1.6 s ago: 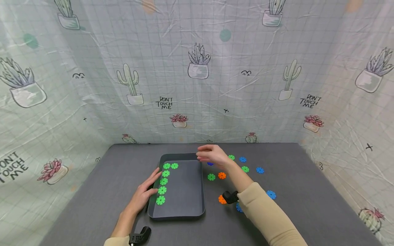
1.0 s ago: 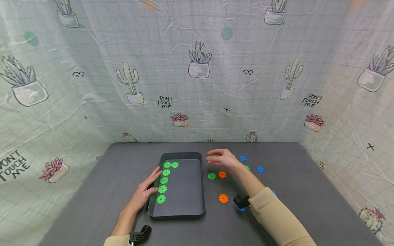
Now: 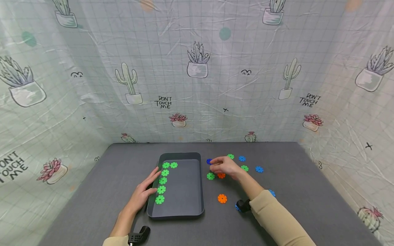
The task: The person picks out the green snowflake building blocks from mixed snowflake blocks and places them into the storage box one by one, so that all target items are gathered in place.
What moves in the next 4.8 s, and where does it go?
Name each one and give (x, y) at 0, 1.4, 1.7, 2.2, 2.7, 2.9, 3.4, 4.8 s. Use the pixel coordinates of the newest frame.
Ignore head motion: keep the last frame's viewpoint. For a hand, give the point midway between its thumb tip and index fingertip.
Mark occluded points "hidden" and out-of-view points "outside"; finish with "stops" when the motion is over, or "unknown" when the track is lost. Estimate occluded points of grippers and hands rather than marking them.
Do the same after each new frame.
green snowflake block: (211, 176) (211, 176) (211, 176) (210, 176) (211, 177) (211, 178) (209, 169) (180, 161)
right hand: (210, 166) (209, 173) (209, 175) (209, 177) (208, 179) (208, 178) (207, 169) (179, 160)

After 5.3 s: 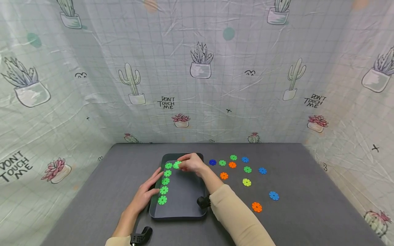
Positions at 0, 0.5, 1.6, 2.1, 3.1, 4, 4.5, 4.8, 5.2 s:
green snowflake block: (177, 165) (177, 169) (175, 172) stops
right hand: (177, 165) (176, 169) (177, 171) (178, 168) (192, 158) (225, 161) (236, 161) (240, 160) (243, 160)

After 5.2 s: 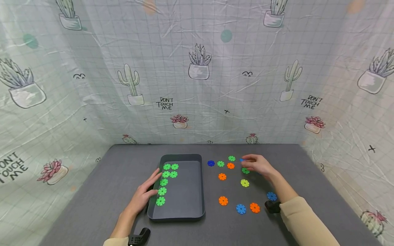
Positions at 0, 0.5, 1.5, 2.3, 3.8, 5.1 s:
green snowflake block: (246, 170) (246, 170) (246, 170) (246, 170) (233, 164) (192, 159)
right hand: (241, 161) (244, 163) (245, 168) (245, 170) (232, 162) (191, 159)

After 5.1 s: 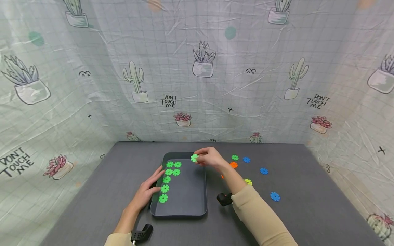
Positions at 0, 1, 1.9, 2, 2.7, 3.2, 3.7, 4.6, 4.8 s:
green snowflake block: (195, 158) (177, 166) (175, 178) stops
right hand: (194, 157) (177, 165) (174, 177) (174, 177) (176, 176) (179, 168) (188, 159) (213, 155) (217, 155)

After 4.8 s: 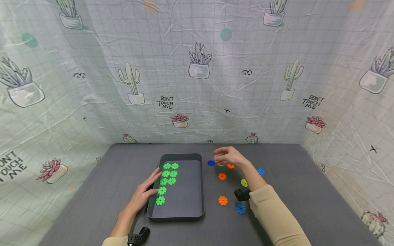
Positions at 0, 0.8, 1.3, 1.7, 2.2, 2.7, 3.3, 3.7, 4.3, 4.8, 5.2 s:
green snowflake block: (220, 165) (220, 165) (220, 165) (220, 165) (220, 165) (220, 163) (221, 163) (221, 163) (219, 162) (210, 158) (195, 161)
right hand: (214, 156) (221, 155) (221, 155) (220, 157) (219, 159) (220, 161) (220, 163) (220, 164) (218, 161) (209, 158) (194, 161)

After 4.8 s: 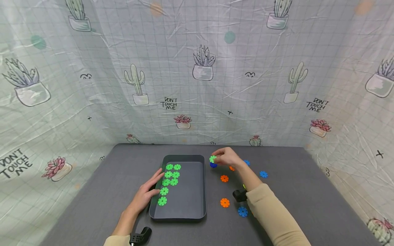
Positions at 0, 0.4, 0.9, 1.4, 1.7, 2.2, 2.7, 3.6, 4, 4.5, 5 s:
green snowflake block: (213, 159) (198, 162) (181, 168) (174, 176) (173, 180) (174, 188) (173, 190) stops
right hand: (212, 159) (197, 162) (180, 168) (173, 175) (172, 180) (173, 187) (173, 189) (174, 185) (178, 174) (191, 164) (210, 156)

